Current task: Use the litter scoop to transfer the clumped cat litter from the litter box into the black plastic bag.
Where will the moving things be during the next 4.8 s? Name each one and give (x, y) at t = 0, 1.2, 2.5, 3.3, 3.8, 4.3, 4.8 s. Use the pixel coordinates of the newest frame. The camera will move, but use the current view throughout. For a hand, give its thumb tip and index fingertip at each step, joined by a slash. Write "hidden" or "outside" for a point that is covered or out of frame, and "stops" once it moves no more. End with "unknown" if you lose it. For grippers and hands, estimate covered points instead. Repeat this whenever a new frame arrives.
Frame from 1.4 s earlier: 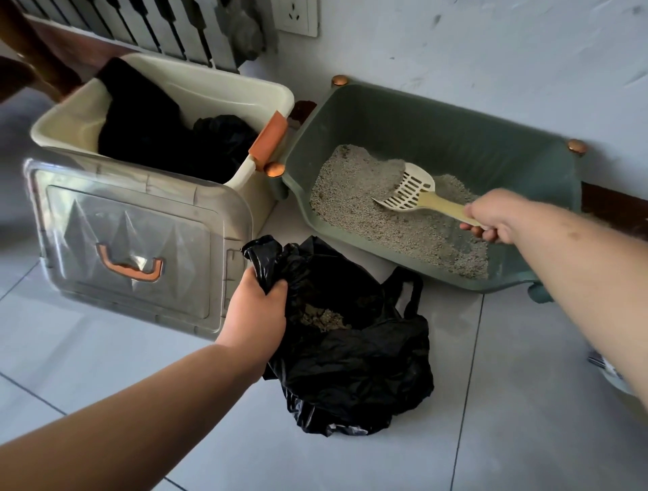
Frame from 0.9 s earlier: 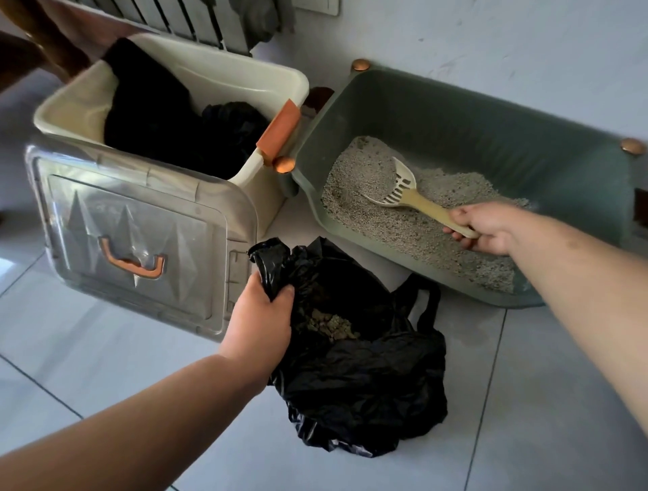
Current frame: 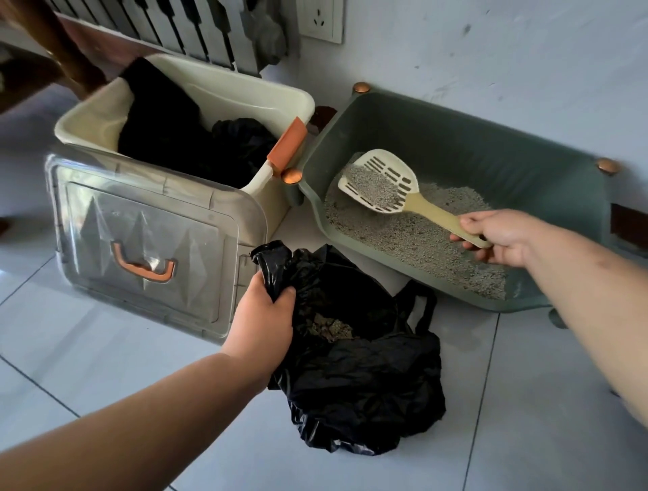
cream slotted litter scoop: (409, 200) (408, 176) (437, 221) (390, 220) (396, 209) (428, 207) (449, 207)
black plastic bag: (356, 351) (358, 348) (355, 361) (351, 357) (354, 359) (356, 370) (355, 373)
left hand: (291, 281)/(296, 278) (289, 283)/(294, 279) (295, 292)/(301, 287) (279, 294)/(286, 289) (286, 293)/(294, 290) (292, 296)/(300, 289) (286, 298)/(292, 290)
right hand: (461, 225)/(447, 221) (456, 185)/(446, 182) (503, 225)/(488, 227) (431, 245)/(423, 244) (444, 240)/(433, 235) (483, 236)/(471, 232) (505, 238)/(494, 243)

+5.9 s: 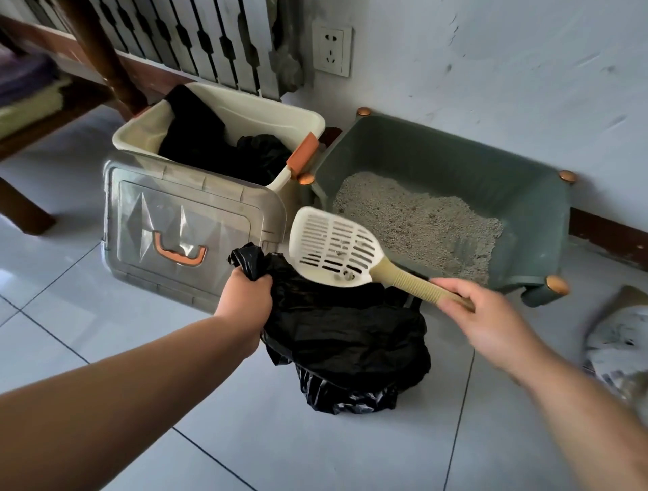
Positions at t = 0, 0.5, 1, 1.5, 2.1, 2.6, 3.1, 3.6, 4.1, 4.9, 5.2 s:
cream slotted litter scoop: (377, 266) (377, 267) (439, 220) (471, 227) (422, 232) (421, 224) (384, 223) (388, 219) (401, 218) (390, 254) (384, 275)
left hand: (265, 276)/(271, 273) (267, 277)/(272, 272) (273, 274)/(275, 271) (282, 275)/(282, 273) (289, 278)/(294, 273) (285, 278)/(290, 275) (283, 276)/(286, 273) (279, 279)/(282, 275) (282, 274)/(286, 272) (276, 273)/(276, 272) (264, 275)/(267, 275)
right hand: (437, 298)/(424, 280) (448, 298)/(437, 278) (488, 254)/(478, 252) (507, 241)/(513, 245) (458, 245)/(450, 255) (462, 250)/(450, 250) (422, 237)/(422, 240) (425, 242)/(414, 240) (440, 242)/(429, 239) (449, 280)/(436, 269) (446, 287)/(435, 274)

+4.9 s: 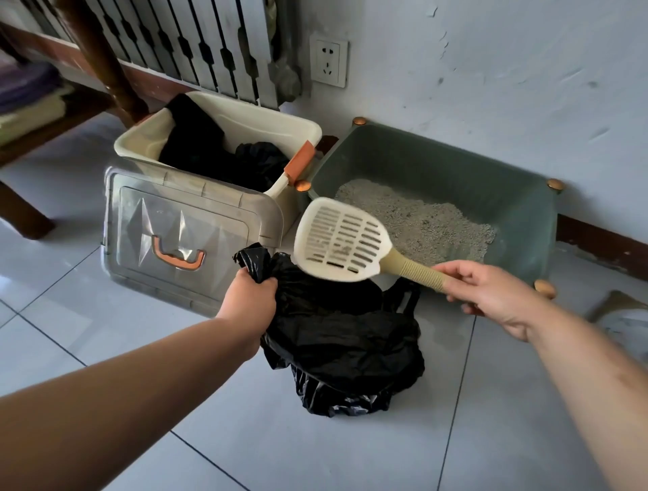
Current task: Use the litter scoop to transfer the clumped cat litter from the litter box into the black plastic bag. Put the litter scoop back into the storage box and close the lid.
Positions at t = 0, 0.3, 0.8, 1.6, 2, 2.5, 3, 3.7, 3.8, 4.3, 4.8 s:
cream slotted litter scoop: (385, 259) (379, 279) (380, 272) (275, 165) (267, 182) stops
black plastic bag: (342, 332) (340, 333) (337, 333) (336, 331) (312, 314) stops
clear lid with orange handle: (188, 237) (188, 237) (188, 237) (188, 237) (188, 237) (189, 243) (167, 232) (195, 137) (199, 137) (213, 146) (199, 136)
left hand: (273, 277)/(273, 275) (262, 279)/(264, 279) (257, 282)/(255, 279) (259, 276)/(253, 271) (181, 260)/(205, 288) (103, 232)/(82, 244) (75, 233)/(95, 259) (126, 168)/(121, 170) (130, 157)/(122, 161) (153, 142)/(142, 151) (130, 127)/(138, 134)
right hand: (441, 284)/(428, 273) (438, 291)/(427, 278) (438, 283)/(425, 274) (291, 147)/(285, 152) (261, 196)/(284, 201) (249, 223)/(279, 228) (215, 216)/(221, 207) (280, 112)/(292, 111) (286, 110)/(310, 106) (272, 131)/(310, 133) (240, 178)/(253, 169)

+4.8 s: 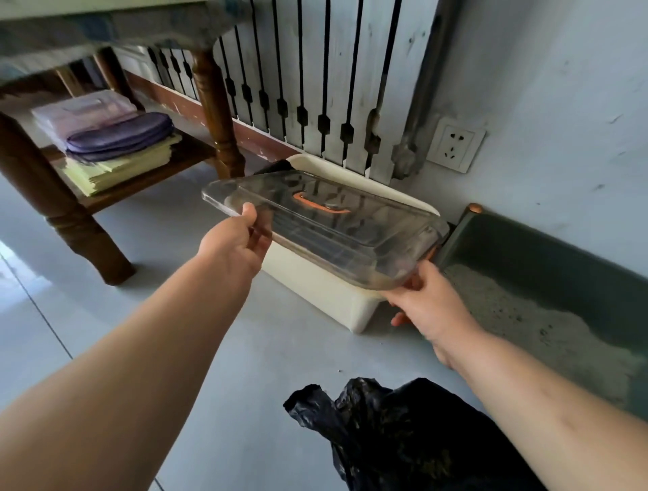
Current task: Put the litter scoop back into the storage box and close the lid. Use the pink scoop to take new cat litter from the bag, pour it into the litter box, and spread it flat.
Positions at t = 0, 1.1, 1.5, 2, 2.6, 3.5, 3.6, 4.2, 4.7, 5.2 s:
black plastic bag: (415, 440) (415, 440) (415, 440) (415, 440) (415, 440) outside outside outside stops
clear lid with orange handle: (326, 221) (332, 215) (332, 217) (319, 224) (316, 207) (316, 207) (316, 207) (316, 207) hidden hidden
left hand: (259, 205)/(261, 210) (279, 209)/(273, 221) (282, 224)/(275, 234) (272, 228)/(266, 237) (298, 258)/(303, 285) (474, 479)/(481, 444) outside/(506, 466) outside outside outside
right hand: (374, 281)/(386, 269) (398, 244)/(428, 237) (393, 252)/(426, 241) (390, 258)/(407, 258) (417, 283)/(420, 277) outside outside outside outside outside

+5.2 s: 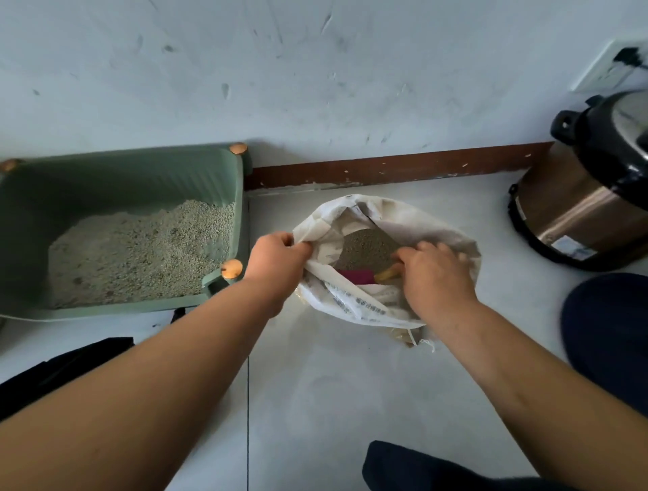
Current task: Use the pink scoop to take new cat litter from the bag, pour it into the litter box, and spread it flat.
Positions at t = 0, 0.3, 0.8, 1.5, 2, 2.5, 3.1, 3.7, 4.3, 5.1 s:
white sack of cat litter: (380, 268) (348, 256) (324, 241) (324, 250) (322, 248) (322, 250) (321, 248) (314, 250) stops
pink scoop with wooden handle: (367, 276) (367, 276) (335, 227) (320, 244) (327, 246) (340, 253) (339, 264) (312, 280) (34, 385) outside
left hand: (309, 245)/(313, 254) (273, 217)/(282, 222) (295, 215)/(259, 193) (277, 213)/(245, 199) (267, 192)/(264, 208) (262, 195)/(260, 209) (259, 192)/(257, 206) (223, 201)/(225, 219) (53, 238)/(42, 240) outside
right hand: (399, 262)/(392, 255) (367, 232)/(366, 223) (364, 243)/(368, 244) (335, 256)/(339, 262) (354, 257)/(349, 255) (378, 261)/(371, 262) (389, 274)/(380, 265) (406, 268)/(386, 259) (289, 285)/(268, 285) (177, 236)/(192, 244)

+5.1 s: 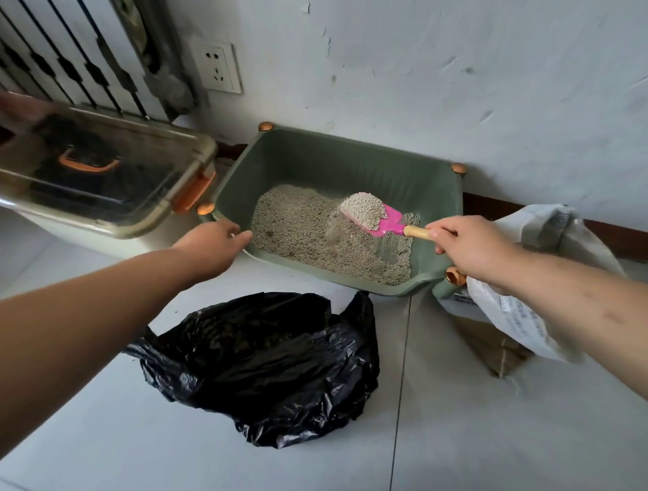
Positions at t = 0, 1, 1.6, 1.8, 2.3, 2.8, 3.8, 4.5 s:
pink scoop with wooden handle: (391, 223) (442, 232) (412, 223) (437, 218) (637, 266) (605, 307) (540, 295) (617, 312)
left hand: (251, 230)/(238, 229) (288, 229)/(273, 224) (281, 233)/(270, 231) (294, 235)/(281, 230) (466, 261)/(437, 234) (523, 271)/(486, 245) (526, 278)/(498, 256) (514, 275)/(493, 259)
right hand: (439, 230)/(435, 241) (483, 228)/(483, 247) (444, 224)/(442, 236) (489, 216)/(481, 240) outside outside (587, 315)/(567, 311) outside

